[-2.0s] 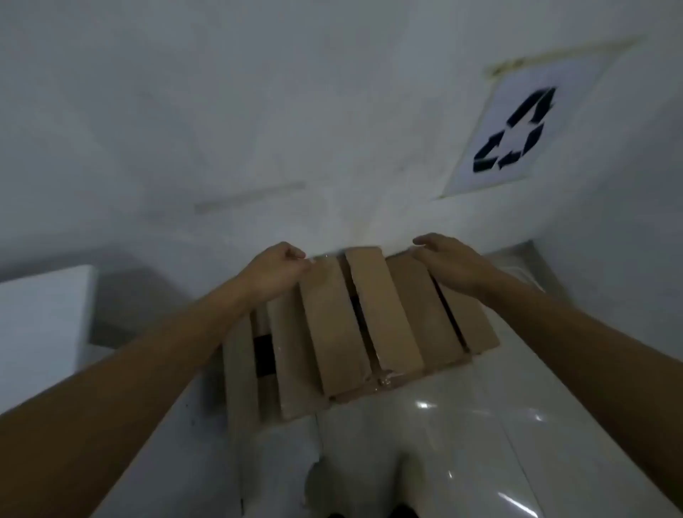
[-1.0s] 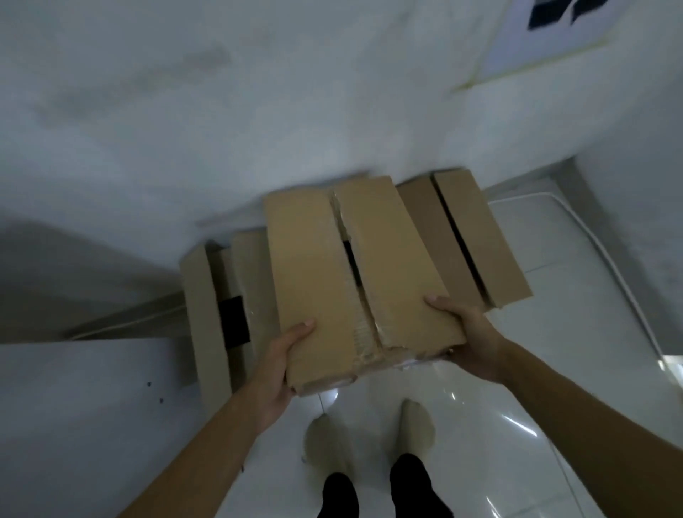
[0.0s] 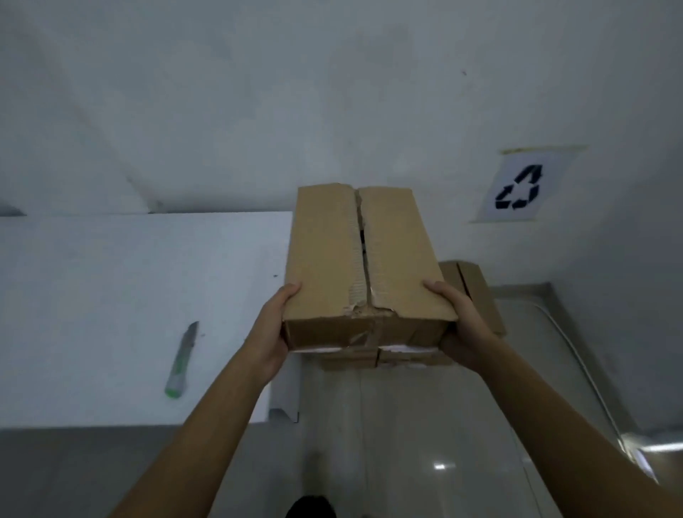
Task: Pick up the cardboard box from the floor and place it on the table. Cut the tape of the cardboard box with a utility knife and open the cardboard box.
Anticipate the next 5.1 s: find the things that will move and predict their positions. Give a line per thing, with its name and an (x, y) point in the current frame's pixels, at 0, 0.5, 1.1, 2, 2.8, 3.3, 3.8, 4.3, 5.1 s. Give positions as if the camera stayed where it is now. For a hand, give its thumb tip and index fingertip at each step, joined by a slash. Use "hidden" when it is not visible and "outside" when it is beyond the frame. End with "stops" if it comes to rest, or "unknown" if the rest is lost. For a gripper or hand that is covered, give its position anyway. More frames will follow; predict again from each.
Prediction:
brown cardboard box: (365, 267) (93, 336) (40, 278) (30, 266) (65, 284) (27, 319) (69, 305) stops
gray and green utility knife: (182, 360) (182, 360) (182, 360) (182, 360) (185, 354) (152, 326) (33, 287) (26, 278) (11, 287)
left hand: (300, 281)/(313, 286) outside/(20, 374) outside/(38, 295) outside/(22, 303) (59, 365)/(77, 316) (30, 315)/(15, 292) (14, 296)/(5, 277) outside/(12, 301) outside/(14, 305)
right hand: (427, 282)/(411, 284) (168, 359)/(174, 356) (63, 288)/(140, 278) outside/(3, 287) (165, 357)/(197, 347) (149, 310)/(150, 321) (26, 281)/(28, 287) (17, 276)/(32, 279) (1, 279)/(20, 280)

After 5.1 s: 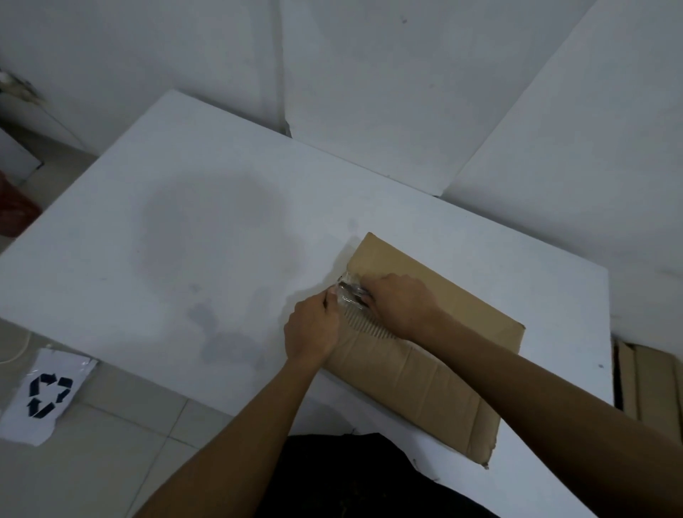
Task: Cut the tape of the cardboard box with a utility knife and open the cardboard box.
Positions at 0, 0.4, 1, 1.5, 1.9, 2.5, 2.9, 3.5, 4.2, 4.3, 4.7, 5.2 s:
brown cardboard box: (418, 344) (418, 345) (422, 346) (418, 343) (416, 338) (417, 339) (426, 343) (438, 345) (428, 341) (425, 338) (430, 345) (422, 345)
gray and green utility knife: (365, 298) (363, 298) (402, 322) (469, 362) (522, 391) (556, 421) (524, 451) (525, 421) (522, 424) (519, 434) (532, 454) (536, 431)
left hand: (329, 287)/(336, 305) (331, 287)/(337, 285) (333, 288)/(341, 283) (334, 290)/(338, 300) (335, 289)/(333, 296) (383, 303)/(376, 272) (534, 368)/(501, 304) (521, 350)/(494, 311) (516, 344)/(500, 300) (513, 343)/(500, 299) (518, 377)/(502, 315) (487, 408)/(464, 349)
right hand: (363, 288)/(368, 287) (362, 289)/(366, 286) (401, 314)/(400, 303) (482, 360)/(475, 354) (541, 389)/(533, 389) (554, 419)/(556, 432) (530, 423)/(512, 431) (528, 393)/(515, 409) (523, 402)/(514, 424) (517, 416)/(508, 443) (535, 437)/(524, 456) (524, 424)/(515, 407)

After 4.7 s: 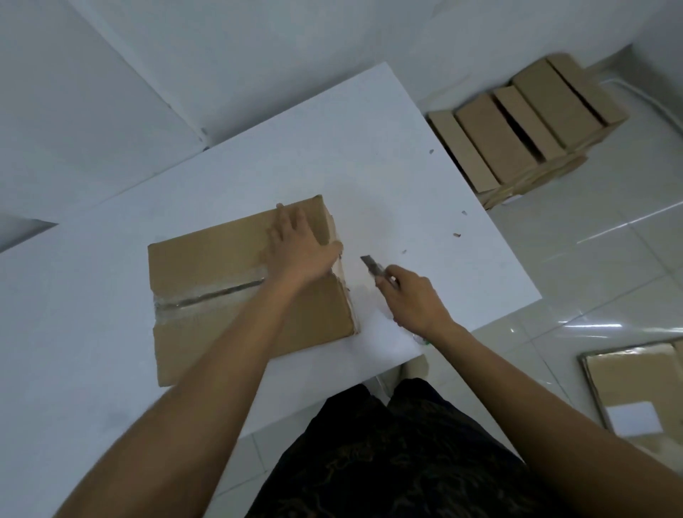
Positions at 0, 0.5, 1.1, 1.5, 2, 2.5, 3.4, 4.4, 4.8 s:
brown cardboard box: (250, 288) (245, 294) (243, 305) (243, 306) (240, 307) (236, 307) (238, 296) (192, 298) (207, 303)
gray and green utility knife: (388, 286) (375, 269) (366, 275) (364, 281) (354, 273) (364, 222) (368, 312) (309, 271) (350, 293)
left hand: (337, 241)/(293, 206) (337, 285)/(292, 259) (337, 321)/(321, 330) (339, 322)/(324, 331) (331, 322)/(332, 331) (330, 319)/(329, 331) (221, 257)/(192, 222) (226, 351)/(247, 376) (252, 248)/(255, 243)
right hand: (378, 274)/(385, 293) (355, 276)/(354, 264) (352, 292)/(345, 279) (351, 301)/(345, 286) (346, 292)/(338, 278) (351, 233)/(350, 221) (360, 286)/(350, 302) (292, 282)/(301, 253) (332, 268)/(336, 276)

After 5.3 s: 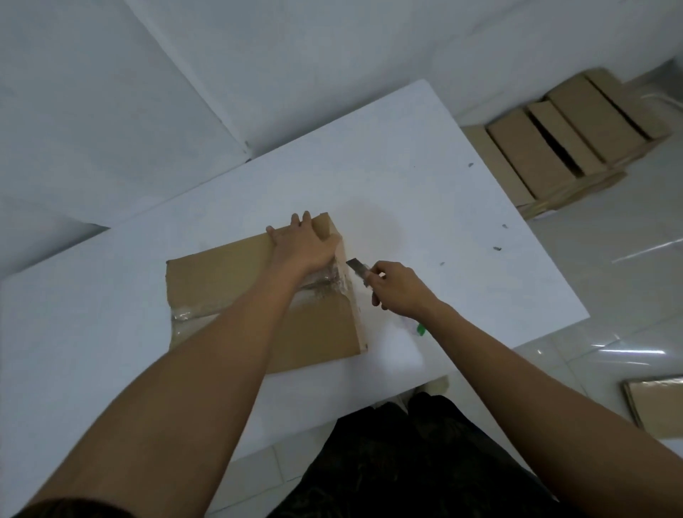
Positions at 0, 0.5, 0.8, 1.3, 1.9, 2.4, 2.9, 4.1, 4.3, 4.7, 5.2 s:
brown cardboard box: (265, 297) (264, 298) (263, 299) (253, 302) (249, 305) (246, 307) (248, 303) (248, 299) (248, 300) (242, 302) (255, 295)
gray and green utility knife: (378, 286) (370, 276) (366, 275) (357, 298) (387, 292) (366, 288) (367, 260) (368, 274) (348, 267) (333, 265) (334, 254)
left hand: (333, 234)/(305, 212) (331, 233)/(305, 210) (328, 231)/(304, 209) (327, 232)/(304, 211) (359, 322)/(315, 292) (340, 327)/(322, 322) (343, 321)/(332, 319) (320, 256)/(320, 245) (319, 253)/(318, 251) (312, 259)/(316, 255) (213, 322)/(170, 307)
right hand: (365, 269)/(370, 287) (359, 264)/(361, 277) (355, 262)/(359, 275) (351, 291)/(361, 306) (376, 295)/(380, 285) (352, 302)/(351, 288) (353, 267)/(358, 254) (351, 256)/(357, 259) (338, 255)/(342, 259) (329, 243)/(332, 250) (334, 241)/(334, 242)

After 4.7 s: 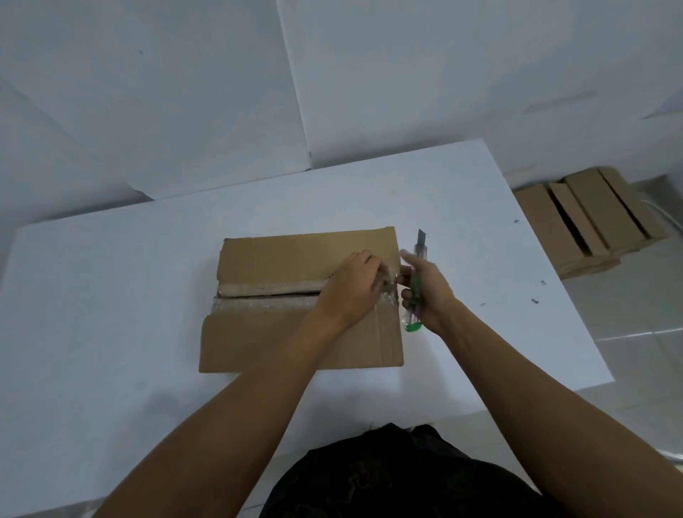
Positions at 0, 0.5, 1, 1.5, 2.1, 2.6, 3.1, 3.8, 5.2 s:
brown cardboard box: (305, 299) (305, 297) (306, 281) (274, 267) (285, 262) (274, 269) (272, 268) (264, 286) (279, 292)
gray and green utility knife: (416, 281) (420, 272) (440, 296) (443, 302) (446, 309) stops
left hand: (383, 273)/(385, 269) (265, 313)/(226, 289) (218, 296)/(206, 269) (284, 313)/(227, 302) (291, 297)/(237, 273) (200, 314)/(200, 285) (245, 309)/(242, 275) (331, 310)/(330, 289) (219, 302)/(183, 266)
right hand: (398, 261)/(398, 269) (401, 261)/(399, 261) (432, 314)/(448, 287) (368, 293)/(349, 242) (361, 295)/(359, 296) (355, 293)/(362, 269) (369, 305)/(388, 280) (391, 252)/(405, 245) (358, 305)/(392, 300)

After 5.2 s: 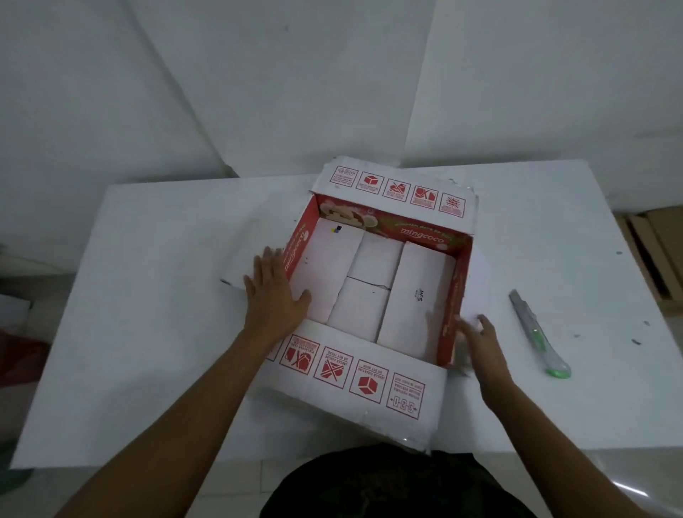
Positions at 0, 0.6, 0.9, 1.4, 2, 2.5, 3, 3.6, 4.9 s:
brown cardboard box: (368, 288) (360, 282) (449, 243) (442, 263) (397, 229) (361, 268) (337, 262) (362, 328) (272, 311)
left hand: (308, 289)/(277, 248) (449, 317)/(449, 298) (486, 285)/(476, 257) (428, 268)/(414, 247) (361, 212)/(347, 197) (395, 211)/(306, 186) (303, 252)/(251, 203) (280, 266)/(265, 265) (192, 368)/(186, 360)
right hand: (453, 316)/(480, 315) (473, 325)/(462, 327) (494, 289)/(483, 256) (512, 226)/(470, 246) (480, 268)/(462, 261) (402, 288)/(404, 187) (389, 245)/(380, 233) (415, 269)/(428, 246) (337, 306)/(337, 308)

